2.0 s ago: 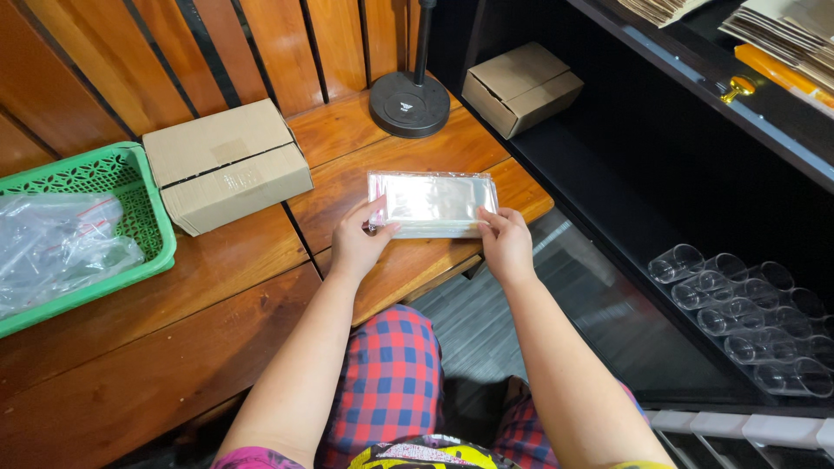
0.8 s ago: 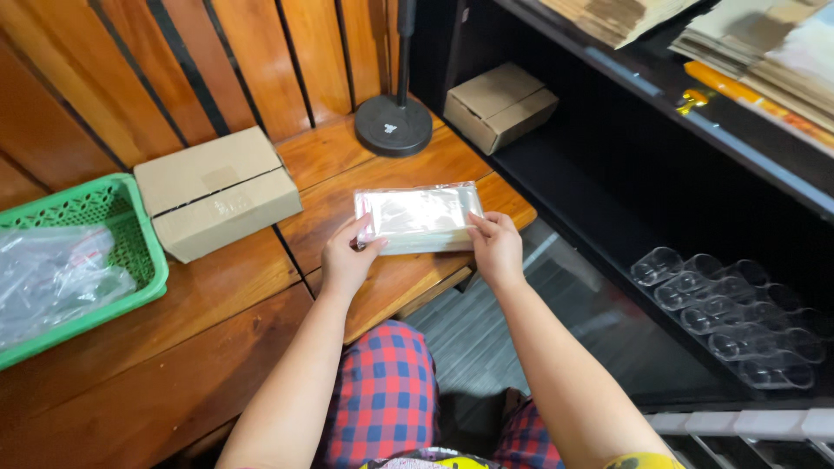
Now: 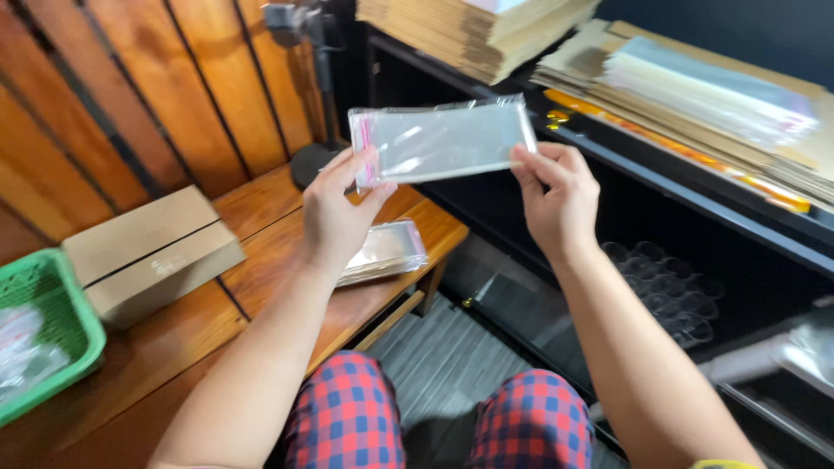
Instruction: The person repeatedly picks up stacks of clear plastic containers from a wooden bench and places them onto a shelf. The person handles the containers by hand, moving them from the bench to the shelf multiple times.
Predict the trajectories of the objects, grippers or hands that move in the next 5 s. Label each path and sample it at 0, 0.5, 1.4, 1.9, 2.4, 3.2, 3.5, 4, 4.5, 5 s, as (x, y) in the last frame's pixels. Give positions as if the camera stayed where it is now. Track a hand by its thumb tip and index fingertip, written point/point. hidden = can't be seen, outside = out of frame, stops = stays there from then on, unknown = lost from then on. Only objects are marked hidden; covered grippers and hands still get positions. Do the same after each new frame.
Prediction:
bundle of clear plastic bags with pink strip: (440, 142) (659, 50) (725, 62) (720, 75) (721, 76) (704, 81) stops
left hand: (397, 187)/(375, 150) (569, 86)/(560, 48) (638, 51)/(642, 36) (634, 64)/(636, 52) (637, 62)/(636, 44) (401, 200)/(396, 182) (331, 262)/(324, 248) (335, 284)/(317, 259) stops
right hand: (512, 162)/(518, 149) (742, 100)/(751, 80) (793, 102)/(800, 93) (787, 115)/(796, 107) (785, 117)/(806, 101) (525, 194)/(530, 182) (436, 244)/(437, 234) (391, 269)/(389, 249) stops

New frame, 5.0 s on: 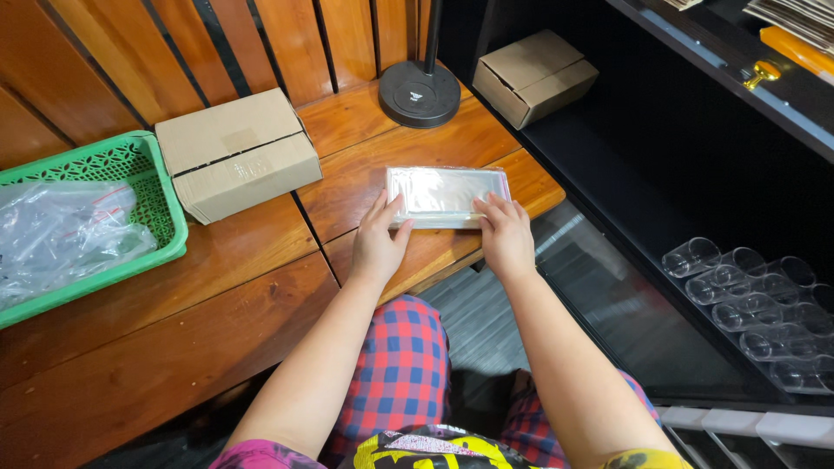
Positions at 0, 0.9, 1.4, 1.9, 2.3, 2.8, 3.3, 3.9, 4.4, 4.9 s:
bundle of clear plastic bags with pink strip: (447, 194) (440, 192) (436, 192) (436, 191) (438, 190) (438, 192) (512, 141) outside outside outside
left hand: (411, 224)/(401, 198) (405, 223)/(390, 197) (402, 222)/(385, 196) (400, 220)/(391, 199) (401, 219)/(393, 197) (400, 216)/(395, 202) (453, 181)/(448, 163) (807, 36)/outside outside outside
right hand: (481, 219)/(475, 202) (479, 220)/(493, 197) (478, 219)/(483, 199) (477, 217)/(482, 201) (480, 218)/(484, 202) (482, 213)/(483, 205) (568, 178)/(573, 169) outside outside outside

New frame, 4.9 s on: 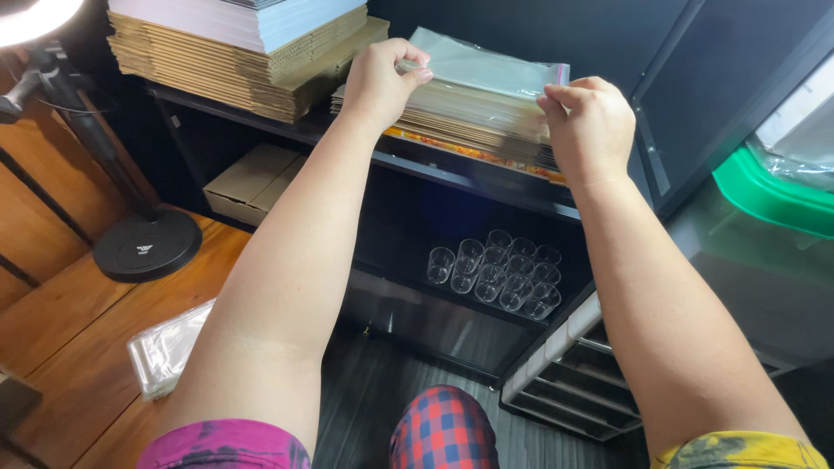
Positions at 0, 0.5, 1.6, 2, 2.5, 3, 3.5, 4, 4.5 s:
bundle of clear plastic bags with pink strip: (487, 70) (486, 81) (427, 92) stops
bundle of clear plastic bags with pink strip: (167, 348) (167, 348) (167, 348) (167, 348) (167, 348) (167, 348) (167, 348) (82, 360) (80, 360)
left hand: (430, 71)/(428, 62) (423, 80)/(426, 74) (201, 310)/(188, 292) (159, 376)/(144, 364) (178, 376)/(145, 359) (174, 375)/(143, 358) (165, 374)/(119, 367) (164, 376)/(117, 363) (158, 375)/(119, 359)
right hand: (543, 96)/(549, 90) (540, 107)/(545, 101) (327, 236)/(321, 218) (266, 313)/(257, 290) (242, 339)/(250, 303) (247, 331)/(251, 301) stops

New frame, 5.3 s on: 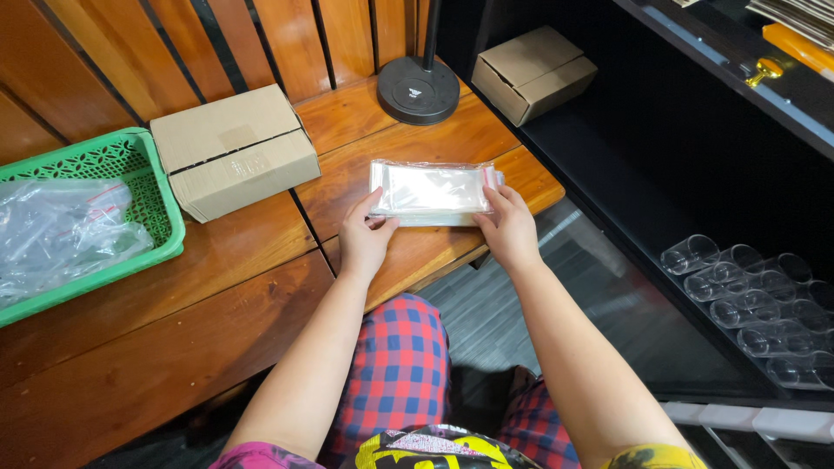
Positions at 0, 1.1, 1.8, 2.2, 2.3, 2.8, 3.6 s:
bundle of clear plastic bags with pink strip: (433, 188) (433, 188) (431, 187) (491, 152) (541, 135) outside outside
left hand: (397, 223)/(377, 188) (392, 219)/(380, 191) (394, 218)/(380, 191) (440, 188)/(429, 152) (478, 174)/(467, 136) (827, 44)/outside outside
right hand: (475, 216)/(486, 187) (478, 218)/(484, 195) (481, 212)/(490, 186) (564, 191)/(578, 164) (620, 181)/(640, 153) outside outside

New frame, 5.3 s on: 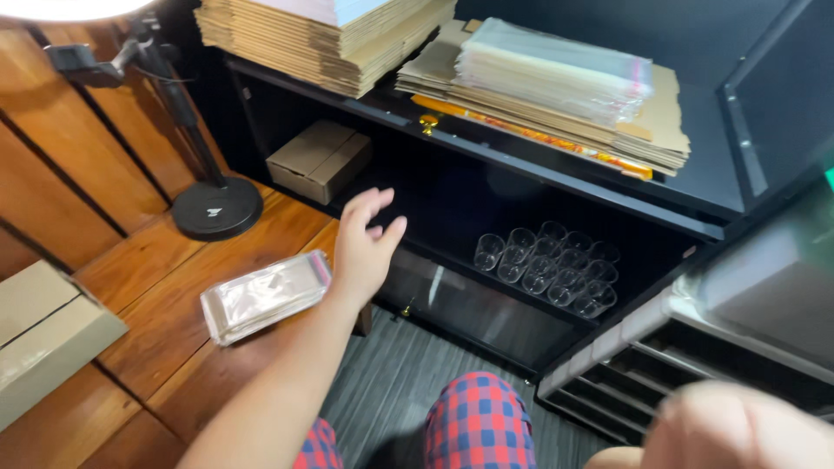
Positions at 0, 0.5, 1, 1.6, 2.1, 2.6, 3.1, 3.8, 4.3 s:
bundle of clear plastic bags with pink strip and white label: (266, 296) (266, 296) (266, 296) (266, 296) (234, 300) stops
left hand: (403, 222)/(391, 194) (276, 319)/(249, 299) (212, 336)/(189, 319) (221, 340)/(207, 327) (227, 337)/(206, 320) (233, 338)/(212, 318) (231, 343)/(206, 319) (229, 342)/(212, 319) (229, 337)/(217, 318)

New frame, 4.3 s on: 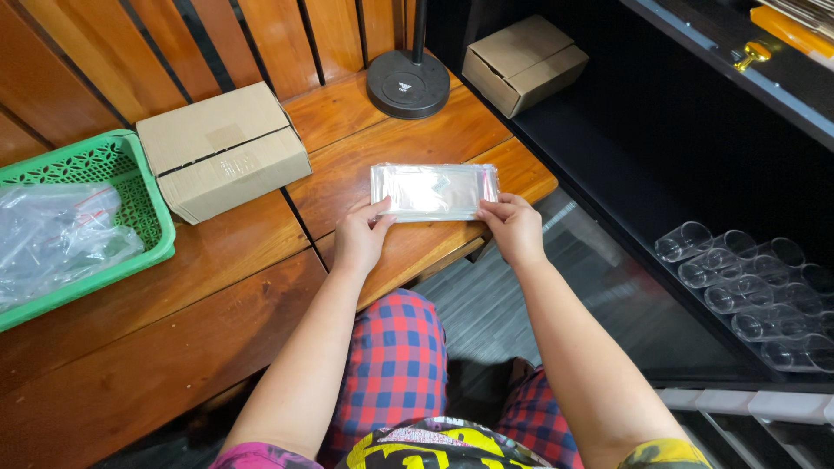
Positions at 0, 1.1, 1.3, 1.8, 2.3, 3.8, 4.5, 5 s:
bundle of clear plastic bags with pink strip and white label: (433, 189) (433, 189) (434, 190) (502, 130) outside outside outside outside
left hand: (393, 218)/(389, 196) (395, 219)/(392, 197) (393, 217)/(387, 196) (438, 168)/(432, 146) outside outside (708, 72)/(730, 36) (406, 191)/(404, 175)
right hand: (477, 212)/(482, 200) (478, 215)/(482, 201) (480, 213)/(483, 200) (569, 163)/(575, 156) outside outside outside (606, 173)/(605, 167)

